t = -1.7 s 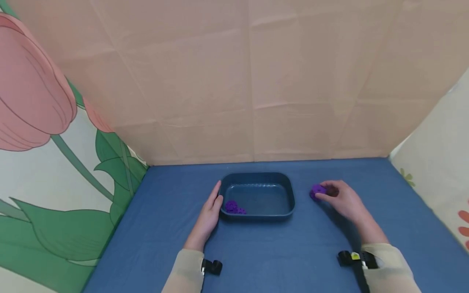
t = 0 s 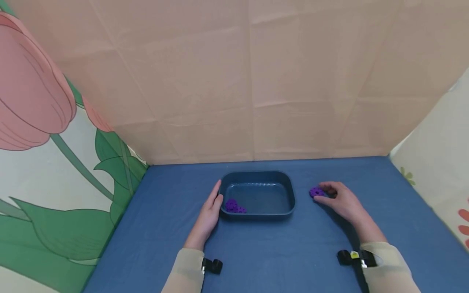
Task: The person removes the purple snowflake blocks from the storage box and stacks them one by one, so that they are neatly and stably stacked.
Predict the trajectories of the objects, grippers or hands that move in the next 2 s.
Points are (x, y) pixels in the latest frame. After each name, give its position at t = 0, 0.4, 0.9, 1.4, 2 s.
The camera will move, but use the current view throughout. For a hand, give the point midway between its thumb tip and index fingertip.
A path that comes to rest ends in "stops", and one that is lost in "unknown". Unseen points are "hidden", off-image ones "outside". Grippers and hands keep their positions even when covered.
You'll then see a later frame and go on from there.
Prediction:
right hand: (327, 191) (313, 178) (269, 185) (246, 193) (240, 198)

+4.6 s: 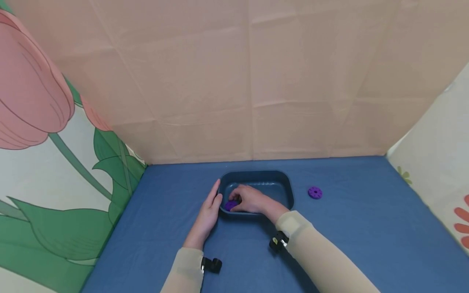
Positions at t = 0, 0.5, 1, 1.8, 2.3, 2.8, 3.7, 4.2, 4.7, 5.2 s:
purple snowflake block: (232, 203) (232, 203) (233, 203) (242, 188) (263, 181) (299, 177) (317, 189) stops
right hand: (239, 205) (238, 204) (239, 205) (249, 189) (272, 182) (306, 178) (326, 188) stops

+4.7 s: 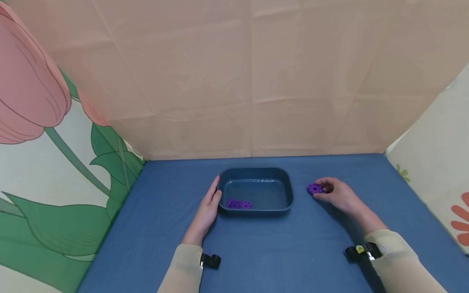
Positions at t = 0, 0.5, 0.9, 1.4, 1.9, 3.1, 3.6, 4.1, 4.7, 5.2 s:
purple snowflake block: (246, 205) (246, 205) (246, 205) (246, 205) (246, 205) (246, 205) (247, 202) (246, 197) (246, 197) (248, 194)
right hand: (324, 188) (325, 189) (321, 179) (284, 181) (257, 191) (253, 205) (253, 205) (253, 198) stops

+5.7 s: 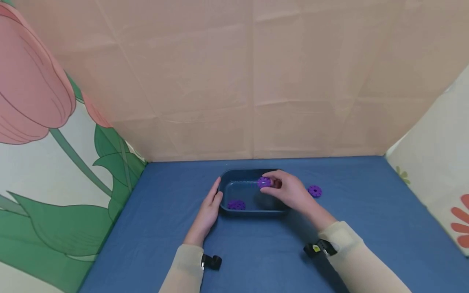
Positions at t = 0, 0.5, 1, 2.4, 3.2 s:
purple snowflake block: hidden (297, 174) (314, 179) (315, 189) hidden

